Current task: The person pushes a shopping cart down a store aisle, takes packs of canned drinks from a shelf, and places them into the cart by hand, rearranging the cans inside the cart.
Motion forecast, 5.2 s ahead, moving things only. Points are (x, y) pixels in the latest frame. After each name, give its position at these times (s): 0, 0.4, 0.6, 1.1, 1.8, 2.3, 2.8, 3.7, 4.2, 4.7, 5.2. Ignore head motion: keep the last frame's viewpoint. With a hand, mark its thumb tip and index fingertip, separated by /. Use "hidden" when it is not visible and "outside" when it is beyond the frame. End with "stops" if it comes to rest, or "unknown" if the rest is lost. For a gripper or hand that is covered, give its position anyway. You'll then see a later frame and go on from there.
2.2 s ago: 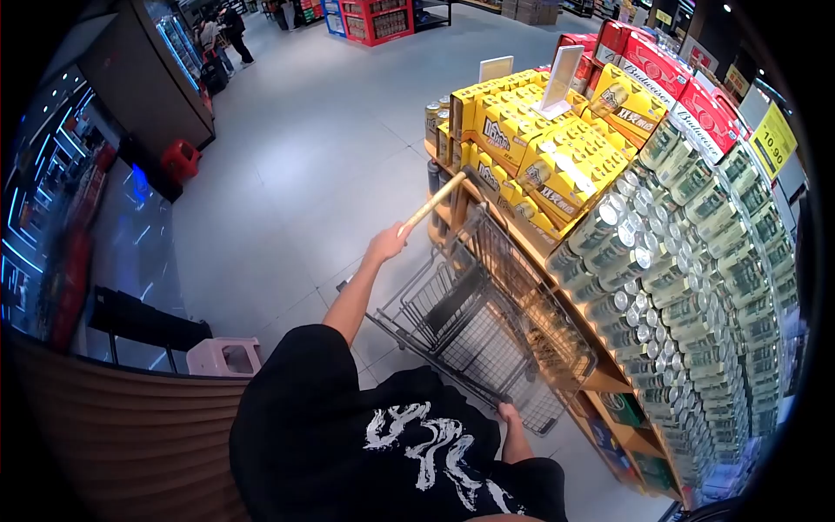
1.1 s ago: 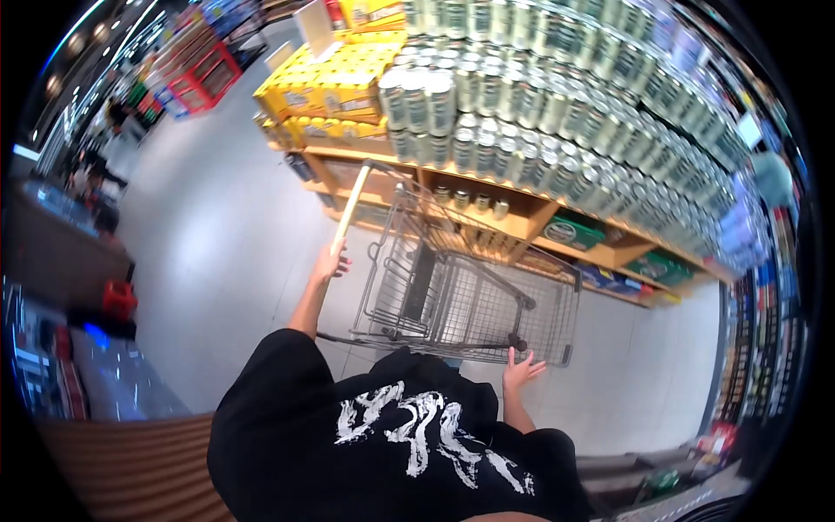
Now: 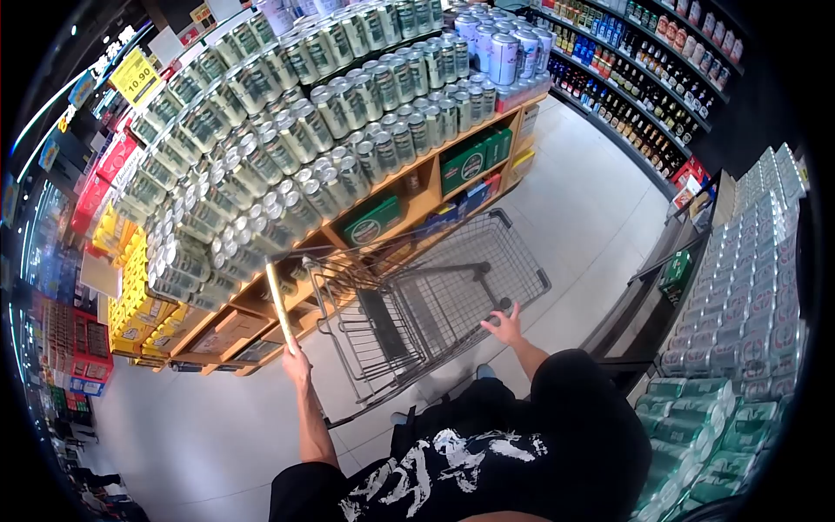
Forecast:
wire shopping cart with yellow handle: (411, 303) (438, 281) (447, 270) (463, 261) (488, 230) (491, 223) (481, 225) (473, 217) (478, 222) (487, 215) (484, 202)
left hand: (291, 338)/(300, 351) (324, 319)/(332, 333) (333, 310)/(342, 322) (352, 303)/(360, 314) (405, 260)/(404, 274) (422, 263)/(418, 278) (412, 246)/(410, 265) (404, 236)/(401, 252) (409, 238)/(408, 254) (416, 228)/(417, 242) (422, 227)/(421, 244)
right hand: (483, 325)/(493, 314) (510, 296)/(515, 294) (519, 283)/(525, 279) (530, 268)/(534, 267) (566, 226)/(571, 219) (579, 211)/(581, 203) (568, 204)/(569, 194) (553, 184)/(555, 178) (557, 195)/(561, 196) (562, 203)/(572, 198) (557, 185)/(563, 181)

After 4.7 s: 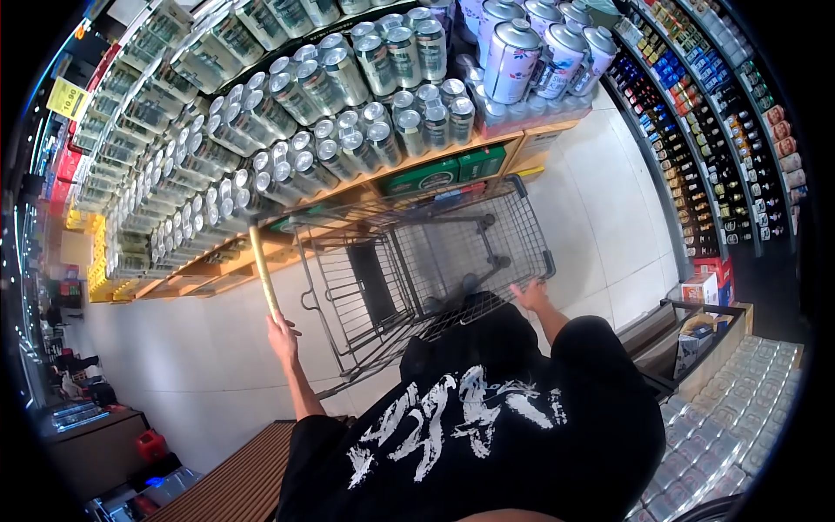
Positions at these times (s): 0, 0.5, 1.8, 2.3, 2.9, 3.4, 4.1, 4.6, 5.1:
six-pack of green and silver cans: (433, 117) (433, 117) (430, 117) (432, 117) (437, 124) (445, 144) (448, 279) (444, 281) (433, 286)
left hand: (277, 312)/(282, 318) (283, 312)/(287, 320) (281, 310)/(280, 319) (306, 284)/(293, 275) (413, 139)/(396, 129) (419, 156)/(401, 143) (421, 286)/(423, 291) (418, 289)/(421, 294) (411, 293)/(415, 299)
right hand: (511, 288)/(535, 279) (519, 261)/(534, 255) (445, 86)/(463, 80) (450, 90)/(466, 83) (459, 106)/(474, 94) (467, 123)/(477, 108) (464, 265)/(464, 246) (463, 279)/(457, 249) (457, 286)/(450, 259)

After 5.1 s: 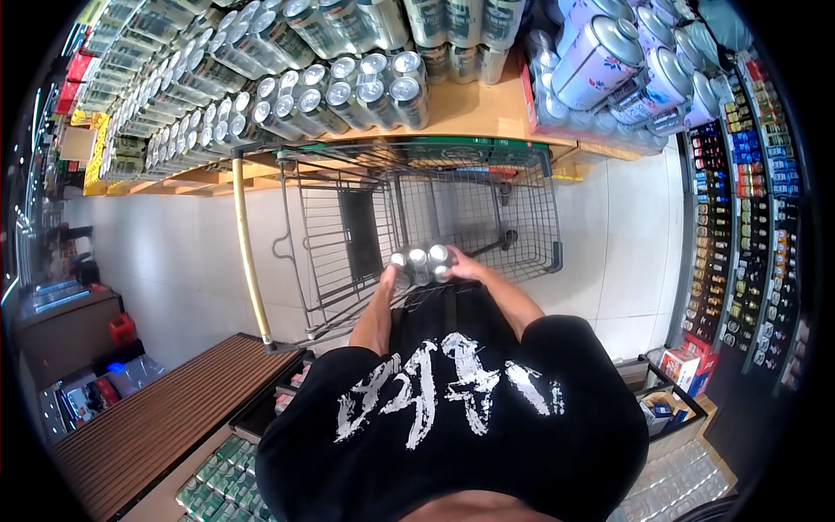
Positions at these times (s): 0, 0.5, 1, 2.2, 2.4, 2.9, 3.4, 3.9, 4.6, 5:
six-pack of green and silver cans: (378, 91) (378, 91) (379, 90) (464, 215) (488, 242) (489, 254) (497, 248) (485, 244) (492, 233) (492, 233)
left hand: (395, 264)/(399, 270) (390, 272)/(391, 269) (389, 230)/(389, 224) (430, 209)/(414, 189) (457, 244)/(442, 222) (465, 270)/(457, 254) (477, 266)/(473, 259) (474, 266)/(473, 259) (256, 258)/(244, 254) (253, 261)/(242, 262)
right hand: (443, 277)/(448, 244) (436, 138)/(442, 129) (399, 82)/(418, 86) (495, 229)/(512, 233) (529, 230)/(518, 239) (521, 237)/(519, 253) (524, 234)/(524, 254) (505, 241)/(514, 247) (561, 259)/(566, 247) (552, 267)/(555, 258)

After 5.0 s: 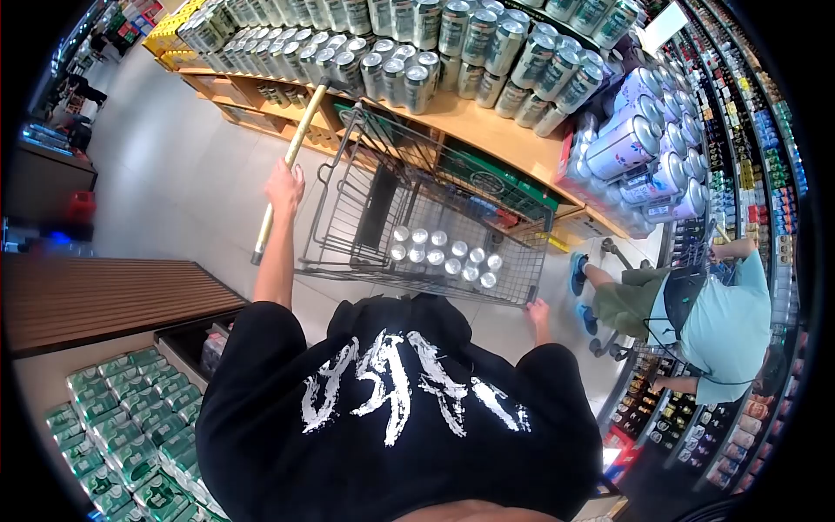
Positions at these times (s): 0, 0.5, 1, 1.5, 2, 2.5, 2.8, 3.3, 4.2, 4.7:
wire shopping cart with yellow handle: (417, 224) (398, 245) (376, 249) (360, 236) (342, 201) (331, 187) (329, 184) (330, 186) (326, 190) (321, 189)
left hand: (298, 166)/(285, 162) (265, 198)/(255, 199) (234, 209)/(228, 212) (218, 189)/(211, 192) (207, 158)/(200, 160) (205, 144)/(197, 146) (208, 127)/(198, 133) (206, 112)/(201, 120) (206, 116)/(199, 116) (318, 92)/(322, 82)
right hand: (526, 302)/(530, 297) (493, 329)/(505, 334) (464, 332)/(492, 330) (443, 317)/(473, 319) (418, 274)/(447, 277) (403, 254)/(435, 260) (399, 247)/(430, 253) (401, 243)/(430, 248) (421, 52)/(440, 71) (416, 58)/(436, 67)

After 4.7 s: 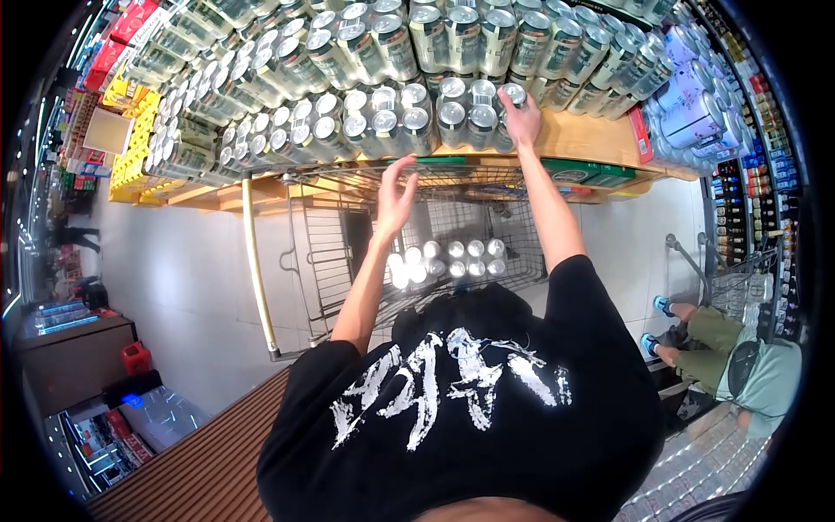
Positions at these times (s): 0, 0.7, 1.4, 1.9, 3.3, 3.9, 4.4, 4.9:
wire shopping cart with yellow handle: (407, 248) (407, 248) (407, 248) (407, 248) (407, 248) (346, 238) (371, 222) (389, 228)
six-pack of green and silver cans: (480, 112) (482, 139) (432, 215) (417, 233) hidden hidden hidden (390, 263)
left hand: (417, 178)/(412, 163) (450, 144)/(434, 124) (406, 221)/(396, 217) (395, 247)/(393, 242) outside outside outside outside
right hand: (502, 93)/(518, 93) (504, 133)/(526, 124) (449, 209)/(466, 192) (432, 235)/(443, 211) (518, 281)/(521, 274) (508, 302)/(511, 290) (506, 302)/(512, 290) (501, 316)/(498, 305)

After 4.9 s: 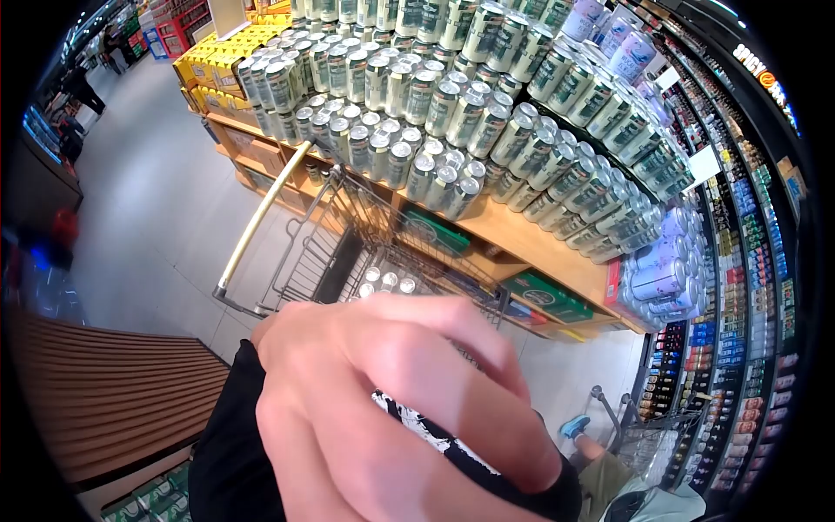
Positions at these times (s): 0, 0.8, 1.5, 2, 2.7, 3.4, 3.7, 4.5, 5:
wire shopping cart with yellow handle: (372, 268) (381, 275) (385, 283) (383, 276) (382, 288) (367, 301) (367, 295) (349, 283) (345, 267)
left hand: outside (51, 332)/(59, 342) (33, 349)/(38, 350) (54, 384)/(44, 352) (256, 213)/(254, 222) (240, 233)/(239, 247) (240, 224)/(239, 234) (226, 211)/(223, 218) (225, 196)/(221, 201)
right hand: (440, 382)/(441, 372) (423, 388)/(434, 375) (414, 385)/(422, 374) (415, 379)/(417, 368) (437, 377)/(436, 374) (436, 380)/(436, 376) (434, 373)/(435, 369) (417, 360)/(419, 356) (410, 344)/(412, 339)

